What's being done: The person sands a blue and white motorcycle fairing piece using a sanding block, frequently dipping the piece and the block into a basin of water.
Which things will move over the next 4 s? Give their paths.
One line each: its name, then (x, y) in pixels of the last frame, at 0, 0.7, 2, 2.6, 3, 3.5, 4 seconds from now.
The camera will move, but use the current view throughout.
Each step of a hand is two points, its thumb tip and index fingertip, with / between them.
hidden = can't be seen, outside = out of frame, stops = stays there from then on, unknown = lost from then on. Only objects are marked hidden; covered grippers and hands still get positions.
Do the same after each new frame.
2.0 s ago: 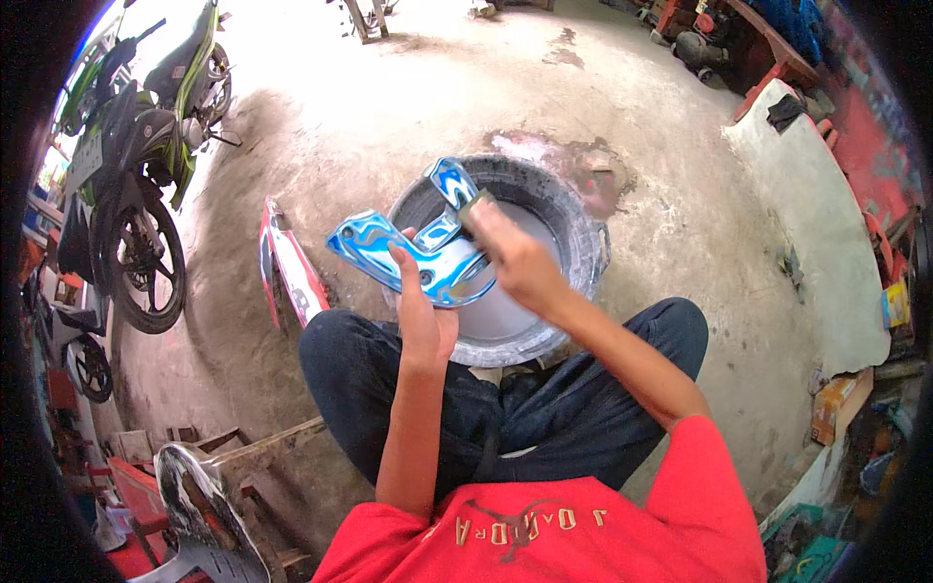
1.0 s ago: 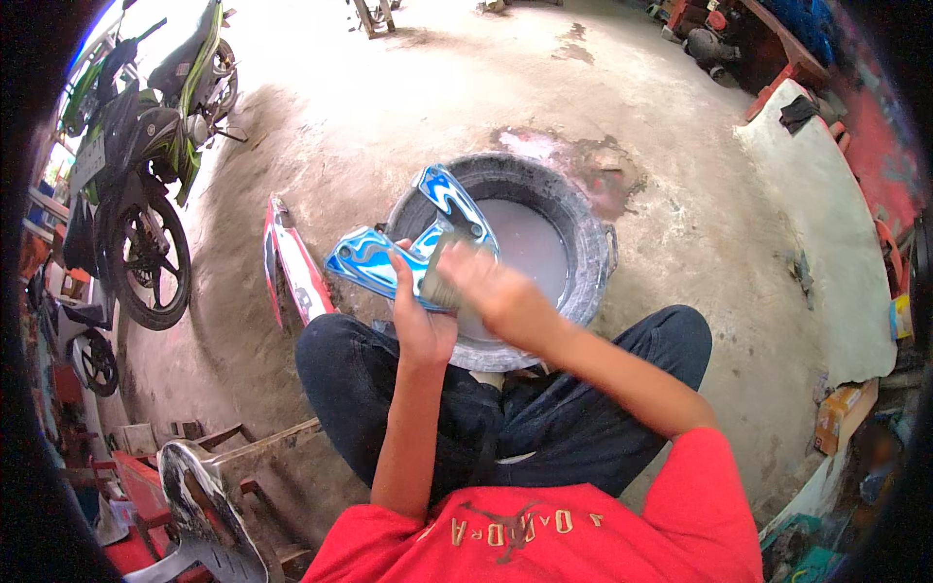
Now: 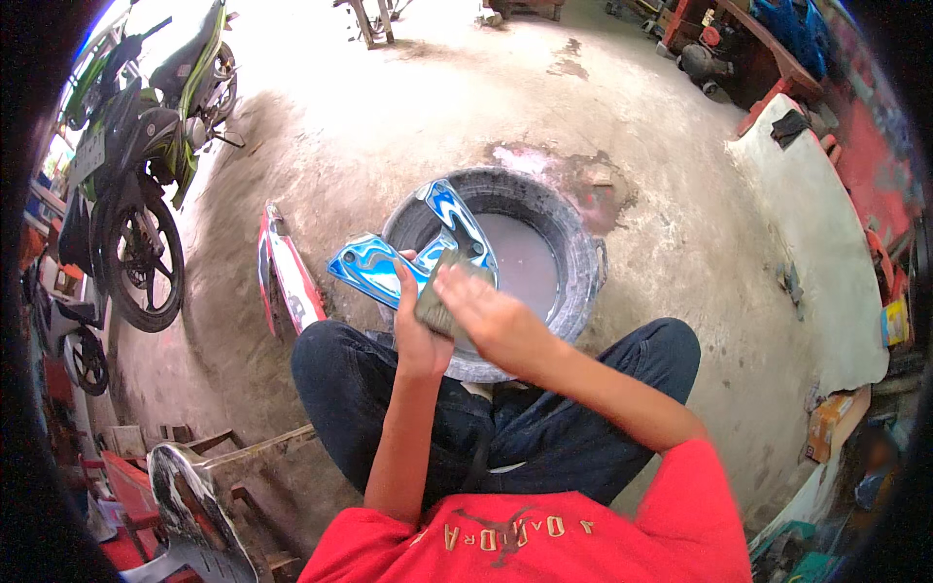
dark gray sanding block: (448, 294) (483, 238) (438, 311) (441, 313) (481, 240) (446, 302) (439, 314)
right hand: (465, 316)/(444, 282) (486, 276)/(469, 246) (455, 330)/(427, 304) (464, 323)/(433, 298) (501, 265)/(478, 230) (463, 325)/(439, 296) (453, 333)/(427, 305)

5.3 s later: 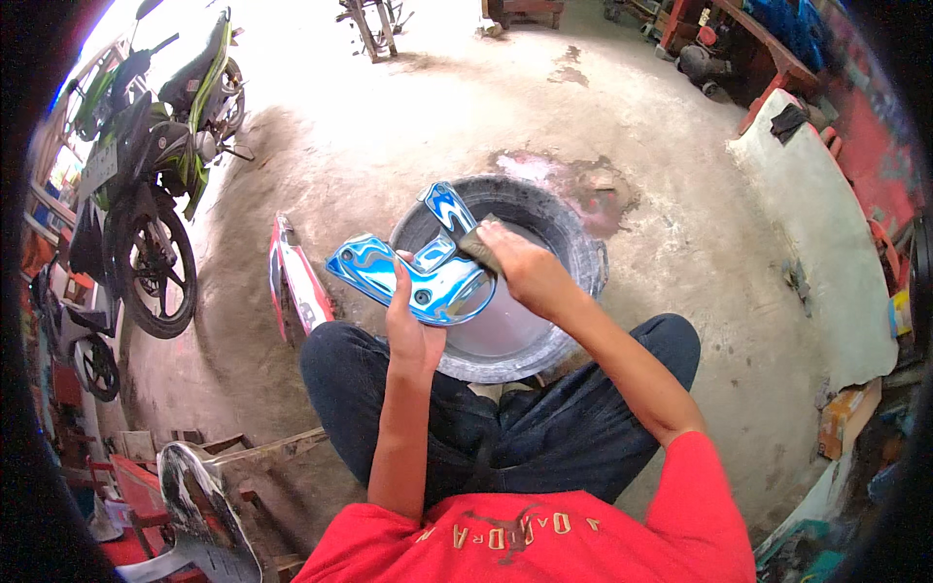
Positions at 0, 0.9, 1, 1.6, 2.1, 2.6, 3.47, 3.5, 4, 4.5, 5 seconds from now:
blue and white fairing piece: (434, 273) (450, 278) (451, 280) (412, 256) (421, 259) (425, 261) (430, 256) (429, 256) (418, 260) (427, 259) (411, 259)
dark gray sanding block: (481, 245) (532, 214) (534, 219) (530, 223) (460, 257) (482, 226) (490, 212) (499, 209) (443, 306) (490, 217) (444, 302)
right hand: (498, 266)/(478, 238) (526, 204)/(513, 214) (517, 210)/(505, 212) (550, 205)/(527, 209) (492, 281)/(455, 251) (499, 261)/(479, 224) (499, 256)/(475, 223) (509, 240)/(489, 204) (474, 307)/(435, 285) (505, 248)/(484, 216) (464, 318)/(434, 290)

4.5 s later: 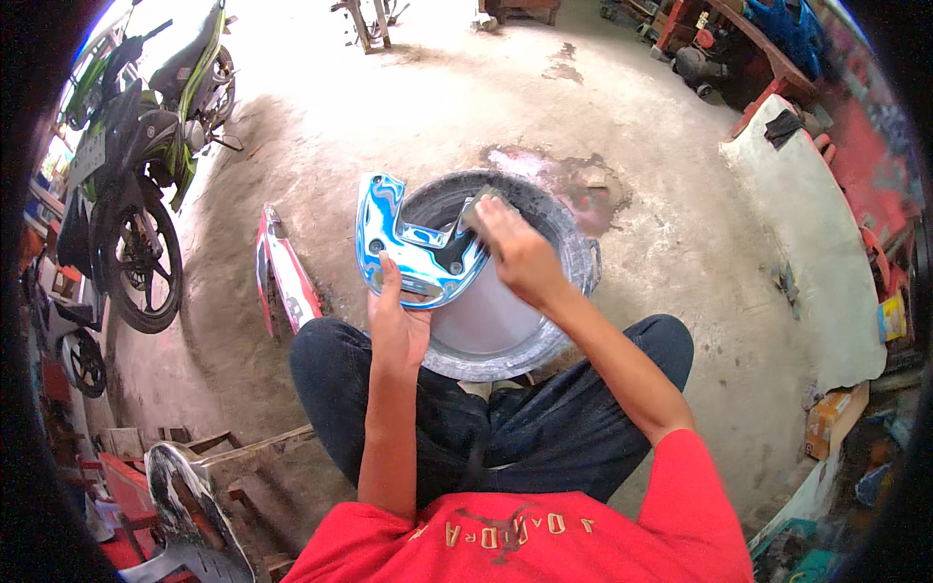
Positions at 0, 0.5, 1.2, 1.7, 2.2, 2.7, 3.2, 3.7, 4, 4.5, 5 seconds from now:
dark gray sanding block: (483, 213) (434, 300) (471, 223) (429, 307) (488, 212) (436, 282) (468, 234) (457, 250) (443, 273) (446, 269) (475, 221)
right hand: (497, 245)/(476, 212) (455, 316)/(424, 288) (486, 252)/(466, 217) (448, 327)/(415, 302) (493, 248)/(474, 215) (461, 297)/(432, 274) (482, 263)/(458, 231) (481, 268)/(455, 242) (469, 290)/(442, 264) (467, 289)/(443, 262) (488, 251)/(467, 218)

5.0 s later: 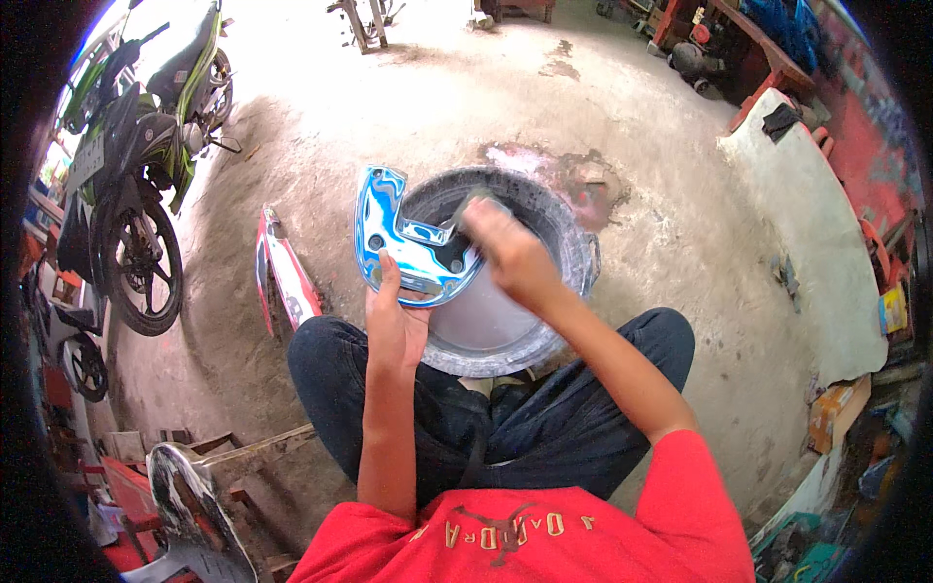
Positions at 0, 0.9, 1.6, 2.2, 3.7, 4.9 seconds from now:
dark gray sanding block: (474, 216) (436, 274) (481, 204) (458, 231) (427, 297) (484, 192)
right hand: (487, 245)/(467, 212) (465, 289)/(431, 266) (491, 235)/(477, 200) (479, 259)/(452, 229) (454, 304)/(417, 284) (488, 211)/(484, 197)

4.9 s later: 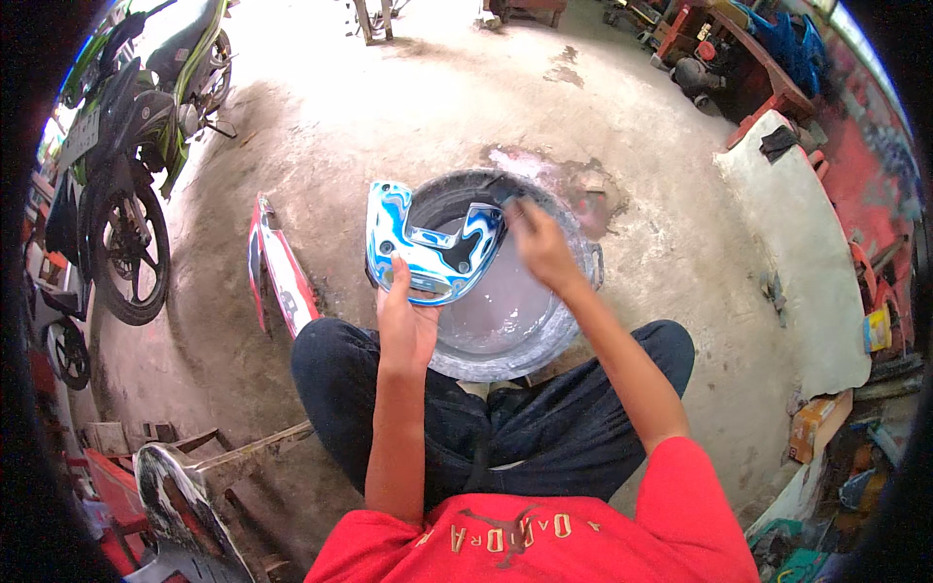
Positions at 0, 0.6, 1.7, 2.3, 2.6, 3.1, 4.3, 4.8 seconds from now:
dark gray sanding block: (504, 198) (490, 215) (462, 263) (496, 223) (508, 214) (453, 281) (457, 265) (501, 213)
right hand: (508, 218)/(503, 203) (502, 250)/(484, 214) (484, 287)/(461, 256) (507, 253)/(489, 220) (518, 249)/(504, 211) (484, 296)/(458, 263) (482, 289)/(454, 258) (505, 252)/(488, 215)

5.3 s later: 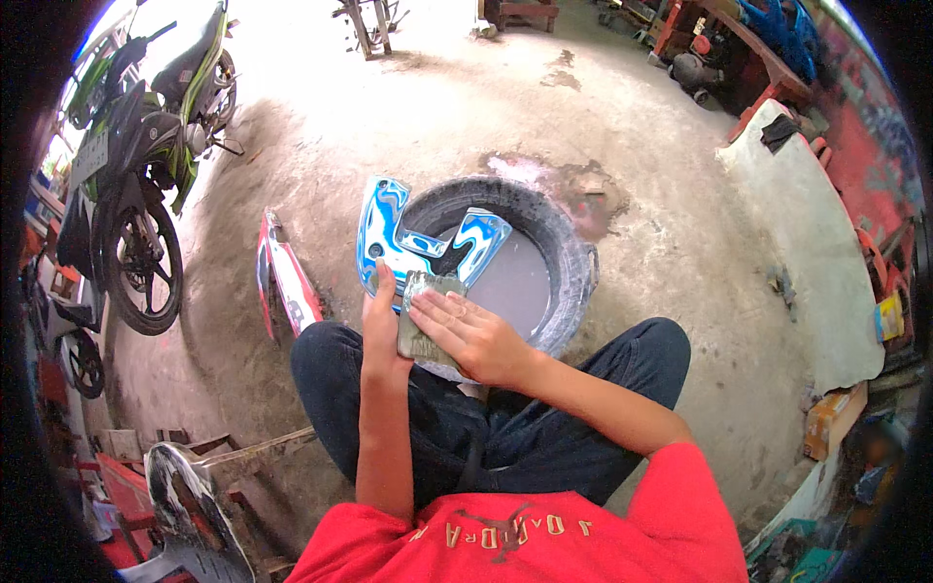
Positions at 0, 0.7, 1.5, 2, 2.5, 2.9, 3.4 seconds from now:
dark gray sanding block: (429, 313) (440, 284) (479, 224) (467, 246) (445, 298) (443, 295) (465, 251)
right hand: (458, 319)/(429, 291) (472, 301)/(438, 270) (495, 255)/(476, 225) (481, 274)/(464, 241) (473, 290)/(452, 264) (464, 312)/(433, 292) (493, 265)/(472, 240)

